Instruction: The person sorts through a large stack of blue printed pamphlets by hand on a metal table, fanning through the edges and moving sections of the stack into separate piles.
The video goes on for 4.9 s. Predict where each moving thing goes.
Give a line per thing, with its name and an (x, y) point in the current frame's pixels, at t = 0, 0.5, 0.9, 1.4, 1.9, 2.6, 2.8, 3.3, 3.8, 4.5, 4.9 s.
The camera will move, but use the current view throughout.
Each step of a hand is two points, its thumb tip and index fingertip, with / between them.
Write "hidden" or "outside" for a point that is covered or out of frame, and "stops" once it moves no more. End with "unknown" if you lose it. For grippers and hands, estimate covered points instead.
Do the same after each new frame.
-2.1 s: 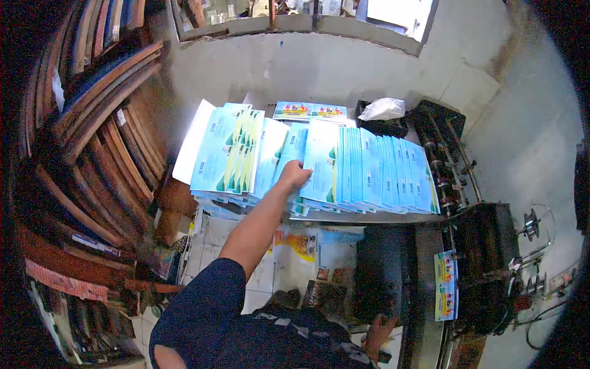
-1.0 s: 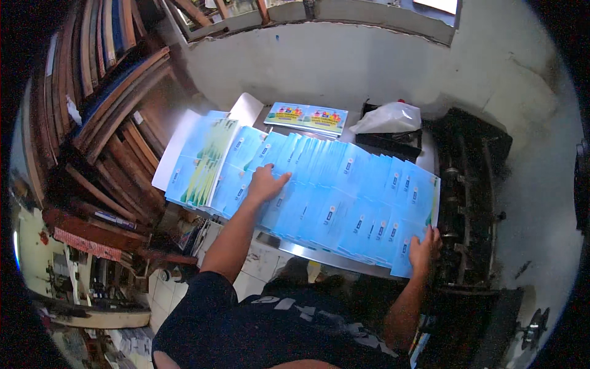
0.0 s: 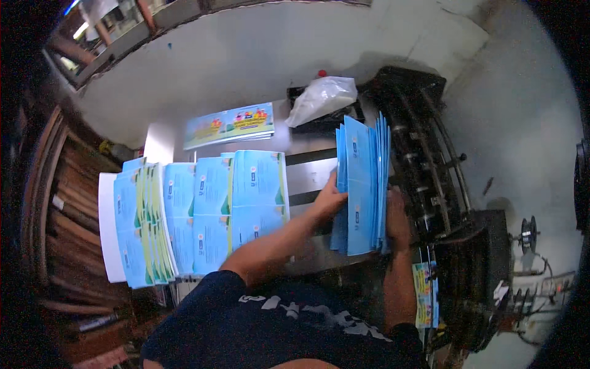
thick stack of blue pamphlets: (363, 186) (326, 240) (331, 236) (331, 245) (342, 235) (341, 230) (337, 231) (333, 234) (340, 223) (344, 230) (347, 245)
left hand: (355, 191)/(345, 173) (316, 242)/(327, 210) (319, 245)/(326, 209) (295, 230)/(302, 210) (248, 204)/(285, 182) (258, 197)/(282, 181) (254, 199)/(273, 189) (248, 210)/(274, 207) (260, 193)/(280, 195) (279, 224)/(282, 214) (290, 231)/(293, 215)
right hand: (389, 195)/(388, 186) (367, 295)/(362, 280) (403, 252)/(394, 231) (394, 205)/(371, 214) (437, 232)/(419, 213) (430, 204)/(397, 189) (426, 229)/(404, 207) (416, 234)/(397, 227) (415, 207)/(391, 202) (412, 207)/(410, 184) (415, 219)/(407, 197)

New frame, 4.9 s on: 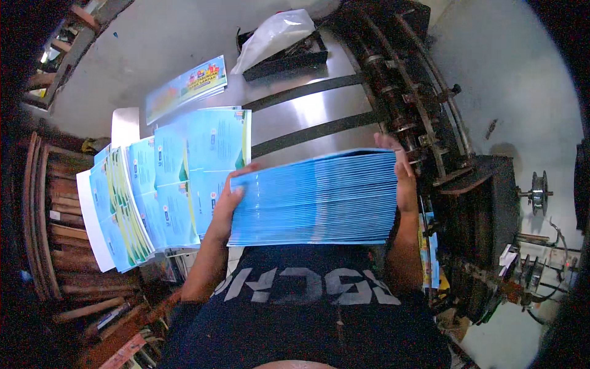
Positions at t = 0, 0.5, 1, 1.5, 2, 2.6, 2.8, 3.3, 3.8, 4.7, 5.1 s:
thick stack of blue pamphlets: (313, 198) (312, 195) (314, 203) (307, 173) (305, 175) (308, 186) (305, 185) (318, 188) (319, 200) (304, 199) (307, 195)
left hand: (241, 190)/(249, 170) (246, 183)/(243, 153) (234, 189)/(238, 164) (217, 186)/(233, 174) (221, 188)/(232, 178) (262, 165)/(266, 151) (275, 172)/(273, 158) (301, 218)/(286, 163) (296, 222)/(291, 177) (240, 200)/(237, 167) (244, 191)/(242, 161)
right hand: (395, 161)/(387, 134) (377, 181)/(382, 148) (398, 201)/(387, 166) (411, 162)/(381, 148) (408, 161)/(379, 151) (393, 156)/(379, 151) (357, 228)/(369, 154) (347, 207)/(338, 155) (350, 212)/(343, 173) (391, 185)/(393, 150) (405, 164)/(399, 138)

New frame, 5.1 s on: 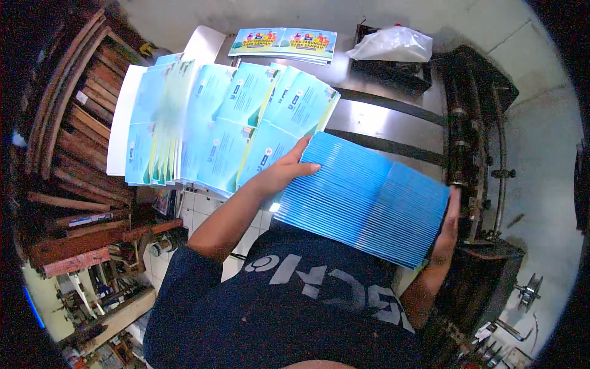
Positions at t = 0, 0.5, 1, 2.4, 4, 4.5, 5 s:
left hand: (317, 167)/(320, 138) (314, 172)/(318, 145) (316, 170)/(320, 147) (314, 184)/(320, 151) (311, 181)/(311, 147) (308, 186)/(310, 148) (305, 185)/(308, 151)
right hand: (456, 213)/(455, 189) (346, 242)/(352, 207) (339, 237)/(343, 210) (332, 195)/(334, 183) (327, 192)/(333, 183) (410, 232)/(416, 218) (407, 233)/(412, 222)

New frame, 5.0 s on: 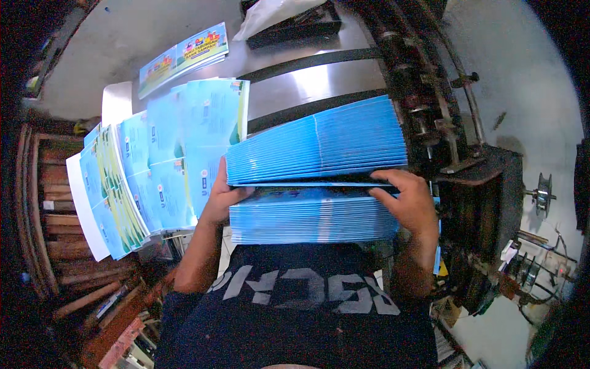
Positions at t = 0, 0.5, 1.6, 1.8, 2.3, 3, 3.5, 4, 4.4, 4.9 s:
thick stack of blue pamphlets: (318, 173) (313, 176) (320, 177) (322, 177) (320, 184) (318, 188) (318, 188) (312, 176) (307, 170) (313, 166)
blue folded pamphlet: (315, 184) (315, 204) (331, 51) (333, 51) (329, 58) stops
left hand: (251, 188)/(241, 153) (250, 195)/(241, 154) (248, 174)/(252, 160) (245, 174)/(249, 158) (213, 176)/(247, 162) unknown
right hand: (376, 192)/(377, 177) (376, 213)/(374, 207) (369, 30)/(369, 26) (372, 35)/(373, 24) (441, 149)/(400, 113) (396, 170)/(404, 134) (395, 175)/(403, 134) (409, 167)/(386, 148) (382, 194)/(391, 162) (360, 216)/(362, 194)

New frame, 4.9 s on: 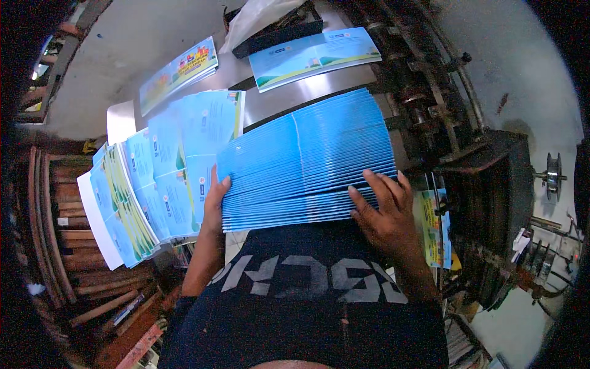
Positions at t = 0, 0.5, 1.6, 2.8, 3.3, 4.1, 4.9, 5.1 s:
thick stack of blue pamphlets: (304, 166) (304, 167) (307, 169) (306, 166) (310, 161) (306, 183) (309, 167) (308, 167)
blue folded pamphlet: hidden (304, 212) (292, 69) (316, 59) (316, 59) (316, 59) hidden hidden
blue folded pamphlet: hidden hidden hidden (300, 204) (318, 55) (282, 56) (282, 56) hidden
blue folded pamphlet: hidden hidden hidden hidden hidden (302, 160) (309, 68) (311, 56)
left hand: (226, 177)/(224, 159) (226, 177)/(227, 157) (230, 181)/(226, 160) (230, 184)/(226, 161) (234, 183)/(224, 159) (234, 192)/(224, 167) (239, 197)/(229, 168) (237, 196)/(228, 169)
right hand: (357, 213)/(355, 190) (361, 215)/(361, 196) (381, 51)/(376, 38) (361, 189)/(362, 185) (373, 37)/(375, 20) (384, 123)/(384, 110) (337, 101)/(319, 65) (337, 66)/(341, 39)

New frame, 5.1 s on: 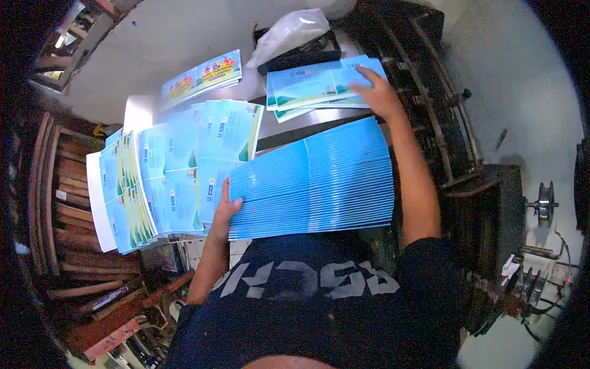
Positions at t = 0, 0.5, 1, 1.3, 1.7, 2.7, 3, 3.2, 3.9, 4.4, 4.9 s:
thick stack of blue pamphlets: (312, 184) (307, 197) (309, 193) (307, 192) (308, 192) (314, 204) (311, 200) (311, 197) (324, 194) (323, 174) (344, 157)
left hand: (243, 201)/(237, 176) (212, 195)/(231, 179) (224, 194)/(236, 182) (223, 192)/(239, 183) (227, 192)/(238, 180) (252, 182)/(267, 173) (286, 178)/(288, 168) (306, 190)/(300, 162) (312, 181)/(301, 147) (297, 162)/(294, 133) (322, 160)/(320, 154)

